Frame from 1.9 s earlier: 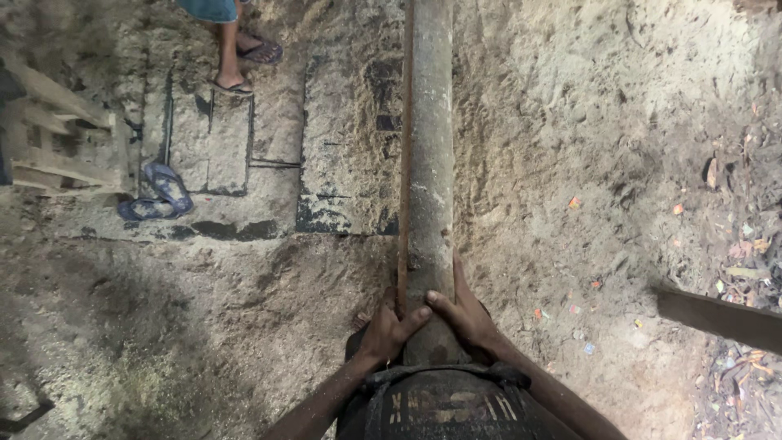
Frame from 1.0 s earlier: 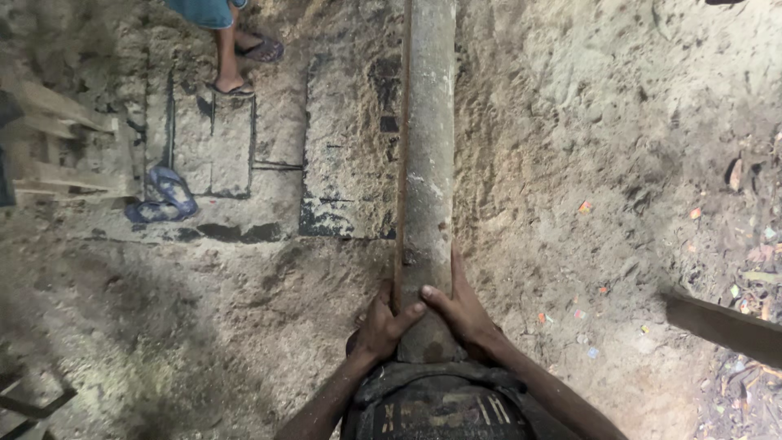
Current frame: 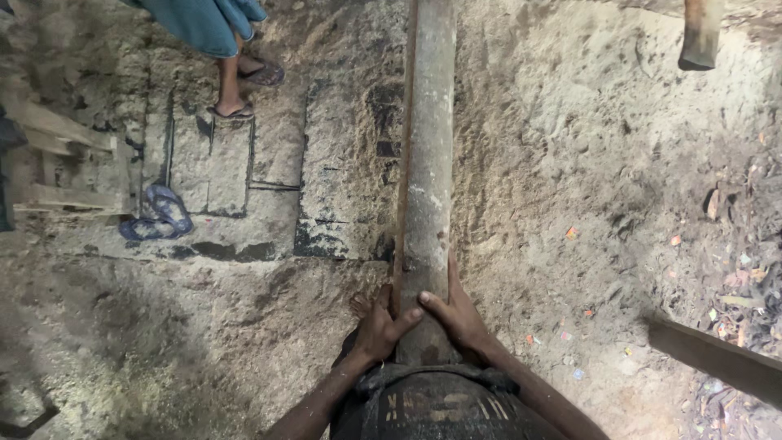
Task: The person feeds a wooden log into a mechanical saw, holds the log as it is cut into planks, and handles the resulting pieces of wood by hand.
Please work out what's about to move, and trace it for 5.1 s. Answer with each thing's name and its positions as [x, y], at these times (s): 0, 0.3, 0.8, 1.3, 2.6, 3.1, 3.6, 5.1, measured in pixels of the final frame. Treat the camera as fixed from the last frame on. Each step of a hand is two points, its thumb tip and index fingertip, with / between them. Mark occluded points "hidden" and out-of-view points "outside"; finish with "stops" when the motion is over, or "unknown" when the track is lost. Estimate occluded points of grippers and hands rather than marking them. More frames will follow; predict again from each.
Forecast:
grey-barked log with a flat sawn side: [428, 183] [430, 178] [435, 161] [423, 137] [444, 99] [441, 68] [448, 26] outside
left hand: [419, 314]/[404, 287] [421, 312]/[413, 283] [427, 291]/[416, 266] [412, 258]/[401, 235] [438, 229]/[421, 208] [431, 198]/[424, 186] [438, 151]/[424, 144] [476, 9]/[466, 19]
right hand: [423, 294]/[454, 252] [427, 286]/[458, 244] [432, 268]/[464, 224] [415, 237]/[447, 196] [438, 209]/[461, 173] [437, 171]/[463, 136] [439, 127]/[466, 94] outside

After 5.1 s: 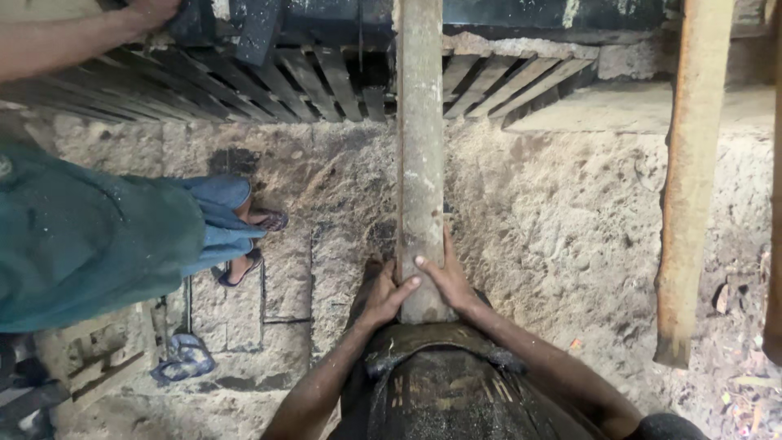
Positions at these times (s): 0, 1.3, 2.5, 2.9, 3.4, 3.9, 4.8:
grey-barked log with a flat sawn side: [422, 159] [430, 66] [432, 17] [426, 12] [427, 5] outside outside
left hand: [416, 284]/[416, 260] [439, 213]/[418, 179] [426, 136]/[402, 83] [421, 104]/[396, 57] [381, 163]/[373, 144] [375, 195]/[369, 180] [360, 210]/[355, 195]
right hand: [419, 259]/[448, 225] [429, 168]/[451, 147] [432, 72]/[449, 59] [462, 40]/[447, 42] [472, 22]/[472, 18] outside [497, 125]/[494, 126]

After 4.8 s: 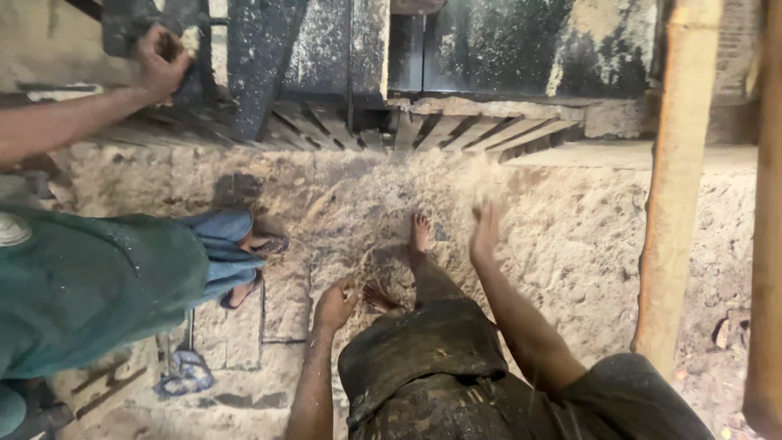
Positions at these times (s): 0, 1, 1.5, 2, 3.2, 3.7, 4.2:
left hand: [357, 295]/[352, 277] [349, 345]/[344, 319] [352, 322]/[344, 299] [362, 336]/[349, 314] [347, 307]/[338, 295] [345, 291]/[338, 279] [372, 285]/[361, 261]
right hand: [489, 204]/[487, 196] [468, 314]/[463, 307] [481, 274]/[484, 259] [604, 47]/[603, 33] [623, 44]/[596, 57] outside outside

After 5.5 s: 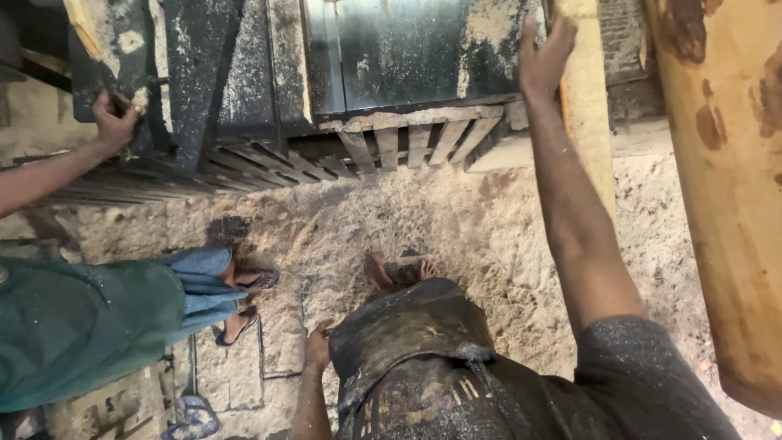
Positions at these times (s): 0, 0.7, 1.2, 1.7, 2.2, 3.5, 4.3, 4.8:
thin narrow wooden slab: hidden [460, 184] [369, 268] [342, 322] [333, 269] hidden hidden hidden
left hand: [344, 322]/[339, 311] [396, 313]/[389, 287] [370, 401]/[361, 349] outside/[330, 399] [329, 356]/[320, 312] [576, 300]/[577, 258] [317, 254]/[320, 251] [321, 278]/[320, 278]
right hand: [529, 18]/[554, 12] [457, 241]/[473, 217] [350, 331]/[385, 277] [329, 380]/[354, 323] [313, 283]/[353, 237] [613, 280]/[616, 256] [433, 152]/[436, 143] [462, 41]/[494, 10]

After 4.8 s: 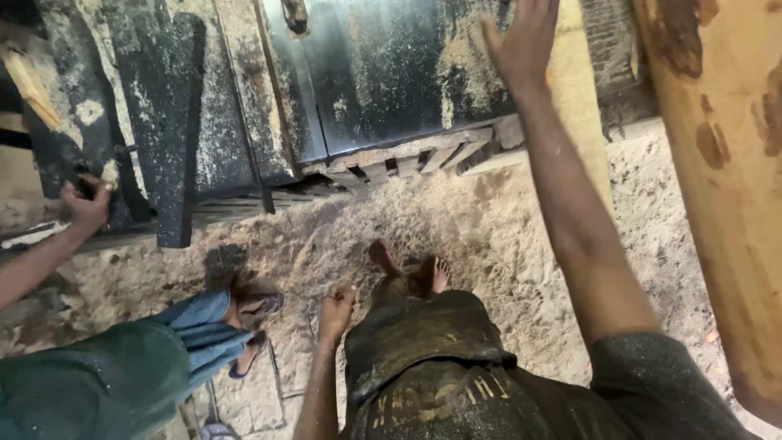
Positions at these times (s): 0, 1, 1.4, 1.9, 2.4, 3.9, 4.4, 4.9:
greenish log with a black knot and tapered end: hidden [451, 65] [416, 158] [426, 290] [454, 401] [445, 416] [435, 400] [428, 370]
left hand: [355, 286]/[352, 285] [372, 319]/[361, 314] [419, 274]/[412, 263] [428, 371]/[418, 352] outside outside outside outside/[433, 433]
right hand: [485, 19]/outside [444, 115]/[475, 54] [422, 273]/[455, 222] [424, 344]/[453, 297] outside outside outside/[474, 430] [445, 434]/[464, 386]

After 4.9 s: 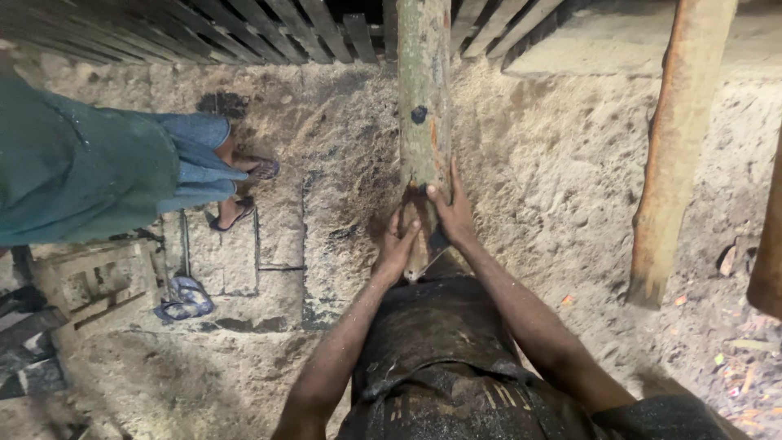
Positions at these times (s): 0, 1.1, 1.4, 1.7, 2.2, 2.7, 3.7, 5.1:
greenish log with a black knot and tapered end: [425, 132] [439, 97] [442, 86] [440, 75] [442, 28] outside outside hidden
left hand: [418, 225]/[402, 209] [427, 200]/[427, 196] [429, 187]/[431, 183] [431, 167]/[430, 169] [435, 111]/[434, 120] [425, 60]/[424, 75] [376, 146]/[380, 150] [351, 176]/[355, 179]
right hand: [432, 185]/[459, 158] [440, 173]/[466, 148] [450, 156]/[470, 133] [460, 131]/[468, 109] [469, 71]/[475, 56] [457, 7]/outside outside outside

